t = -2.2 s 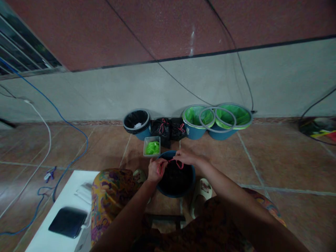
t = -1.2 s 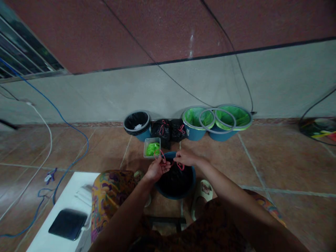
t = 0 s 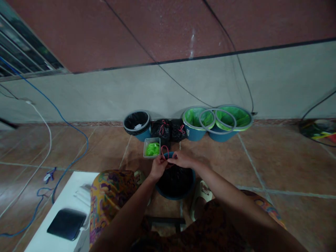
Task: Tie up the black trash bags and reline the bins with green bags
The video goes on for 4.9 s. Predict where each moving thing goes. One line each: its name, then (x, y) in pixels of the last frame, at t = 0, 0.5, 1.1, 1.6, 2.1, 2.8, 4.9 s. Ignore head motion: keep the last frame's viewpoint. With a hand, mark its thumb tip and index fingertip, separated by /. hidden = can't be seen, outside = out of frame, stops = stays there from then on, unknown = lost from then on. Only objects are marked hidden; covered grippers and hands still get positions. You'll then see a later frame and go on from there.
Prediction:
left hand: (171, 161)/(167, 160) (176, 163)/(170, 160) (176, 166)/(177, 164) (174, 163)/(173, 167) (172, 163)/(169, 165) (168, 163)/(170, 161) (166, 152)/(169, 149)
right hand: (168, 161)/(172, 162) (172, 153)/(172, 159) (174, 158)/(169, 154) (174, 167)/(167, 166) (174, 167)/(174, 169) (172, 164)/(168, 166) (174, 150)/(168, 147)

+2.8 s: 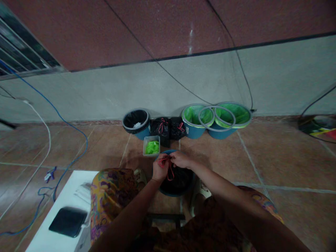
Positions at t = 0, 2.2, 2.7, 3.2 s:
black trash bag with red drawstring: (176, 177) (178, 171) (165, 118) (162, 113)
left hand: (168, 161)/(170, 158) (165, 150)/(168, 147) (156, 117)/(151, 107) (161, 124)/(158, 117)
right hand: (171, 162)/(167, 164) (173, 148)/(167, 145) (164, 101)/(162, 101) (168, 114)/(171, 107)

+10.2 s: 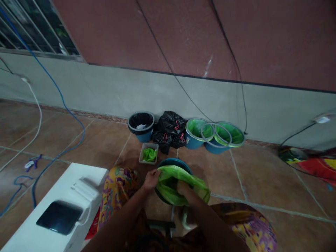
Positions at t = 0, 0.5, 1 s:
green bin liner: (181, 186) (175, 183) (175, 182)
left hand: (159, 170)/(161, 174) (156, 166)/(159, 166) (161, 164)/(159, 161)

